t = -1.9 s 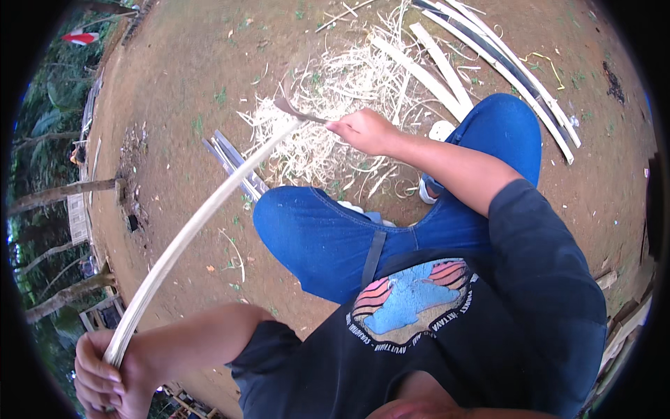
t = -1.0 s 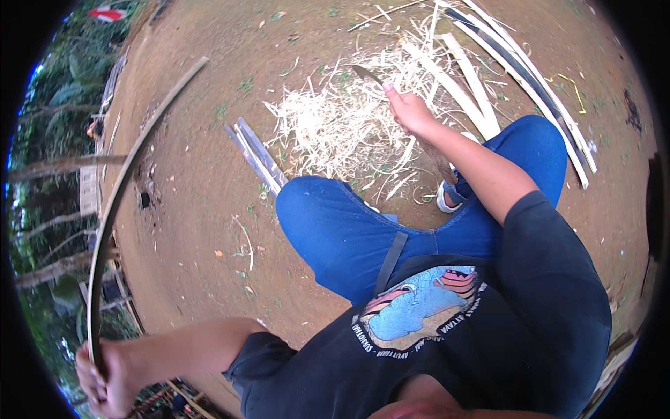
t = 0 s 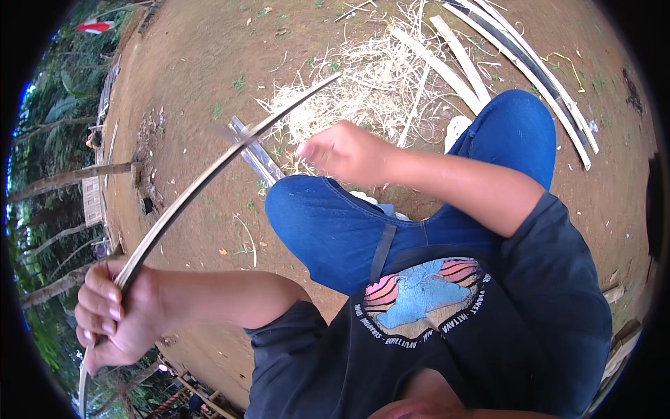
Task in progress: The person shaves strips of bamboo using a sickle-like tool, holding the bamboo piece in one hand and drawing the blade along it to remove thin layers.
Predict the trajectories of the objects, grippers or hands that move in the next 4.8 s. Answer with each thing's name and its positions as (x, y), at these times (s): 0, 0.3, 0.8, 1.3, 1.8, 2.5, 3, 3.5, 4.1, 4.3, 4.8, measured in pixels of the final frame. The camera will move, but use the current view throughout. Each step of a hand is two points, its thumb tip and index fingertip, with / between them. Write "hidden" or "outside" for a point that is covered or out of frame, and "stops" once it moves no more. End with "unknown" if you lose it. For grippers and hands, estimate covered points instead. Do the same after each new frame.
long pale bamboo strip: (180, 204) (187, 201) (160, 207) (232, 215) (233, 196) (225, 195) (204, 177) (210, 180) (179, 204) (202, 173) (228, 77)
curved sickle with wooden handle: (281, 149) (277, 143) (333, 80) (340, 84) (263, 197) (344, 83) (345, 74) (300, 110) (374, 24) (338, 13) outside
left hand: (93, 379)/(93, 336) (97, 383)/(97, 343) (111, 389)/(108, 346) (167, 266)/(191, 250) (166, 272)/(195, 262) (119, 330)/(148, 323) (116, 344)/(137, 342) (124, 296)/(148, 293) (123, 338)/(143, 336) (126, 260)/(146, 251) (213, 98)/(254, 84)
right hand: (303, 144)/(340, 163) (302, 142)/(344, 163) (345, 81)/(367, 114) (349, 88)/(365, 124) (278, 198)/(325, 201) (350, 83)/(377, 115) (351, 81)/(377, 111) (317, 113)/(353, 136) (376, 32)/(381, 68) (314, 21)/(334, 46) (328, 15)/(347, 37)

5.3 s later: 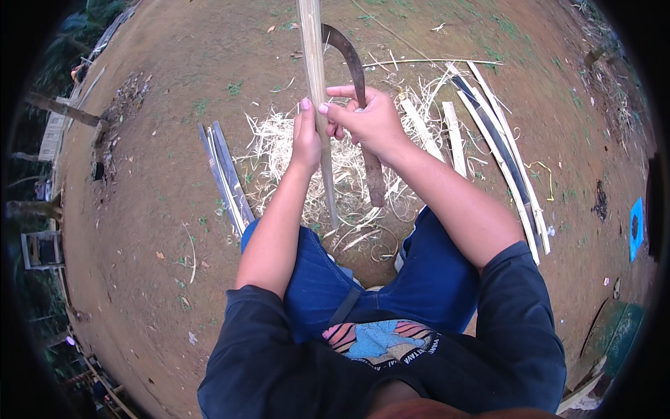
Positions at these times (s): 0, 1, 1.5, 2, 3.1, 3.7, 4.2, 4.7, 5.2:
long pale bamboo strip: (316, 84) (331, 87) (342, 86) (320, 85) (388, 91) (377, 164) (380, 170) stops
curved sickle with wooden handle: (358, 79) (409, 49) (412, 50) (444, 55) (430, 61) (403, 168) (399, 174) stops
left hand: (300, 98)/(331, 116) (314, 98)/(342, 124) (326, 101)/(350, 128) (306, 102)/(334, 125) (206, 63)/(190, 70) outside outside outside outside
right hand: (327, 106)/(332, 98) (369, 47)/(367, 50) (374, 61)/(376, 70) (397, 62)/(420, 54) (394, 68)/(391, 72) (403, 54)/(396, 64) (408, 54)/(402, 68) stops

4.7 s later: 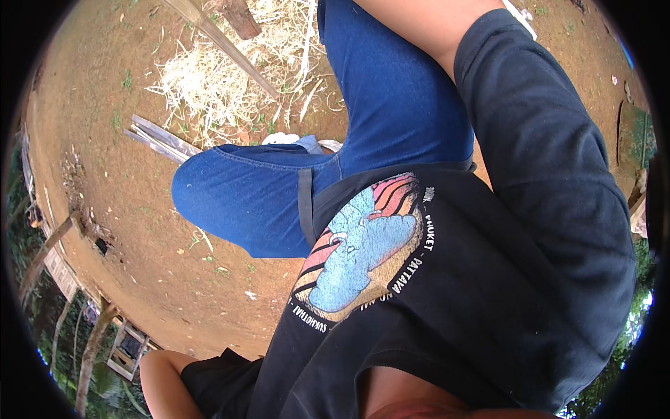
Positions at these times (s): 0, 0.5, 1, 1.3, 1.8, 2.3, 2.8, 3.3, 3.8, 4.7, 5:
long pale bamboo strip: (209, 29) (209, 28) (118, 34) (108, 65) (152, 48) (176, 119) (168, 109) (156, 105) (150, 109) (149, 107) (167, 99)
curved sickle with wooden handle: (237, 15) (235, 14) (166, 21) hidden outside (178, 40) outside (200, 8) (223, 71) (235, 80) (253, 85)
left hand: outside outside (173, 89)/(178, 59) (157, 73)/(158, 65) (143, 154)/(134, 151) (193, 147)/(195, 144) (193, 152)/(206, 148) (185, 156)/(195, 153) (183, 150)/(193, 154) (192, 148)/(196, 154) (206, 146)/(212, 160)

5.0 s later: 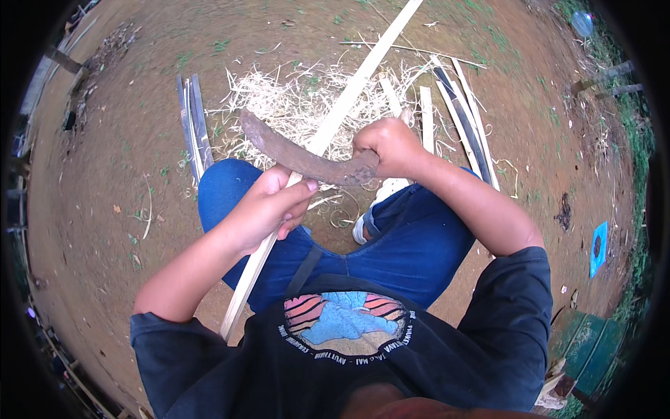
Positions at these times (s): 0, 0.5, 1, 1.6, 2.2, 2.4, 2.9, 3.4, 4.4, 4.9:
long pale bamboo strip: (325, 134) (321, 139) (343, 141) (346, 144) (343, 147) (349, 162) (334, 149) (343, 145) (350, 158) (356, 164)
curved sickle with wooden handle: (340, 172) (394, 80) (441, 55) (435, 65) (349, 172) (440, 77) (348, 181) (359, 171) (407, 111) (448, 83)
left hand: (314, 184)/(308, 195) (299, 207)/(300, 202) (286, 241)/(290, 232) (290, 244)/(304, 228) (316, 221)/(314, 222) (298, 256)/(301, 247) (312, 211)/(305, 222) (310, 222)/(302, 228) (297, 259)/(283, 257) (289, 282)/(276, 276)
right hand: (364, 161)/(363, 157) (403, 102)/(405, 106) (435, 76)/(442, 84) (431, 89)/(439, 97) (379, 159)/(381, 155) (436, 98)/(440, 102) (374, 166)/(383, 165) (387, 152)/(396, 151) (418, 121)/(430, 126) (447, 102)/(456, 106)

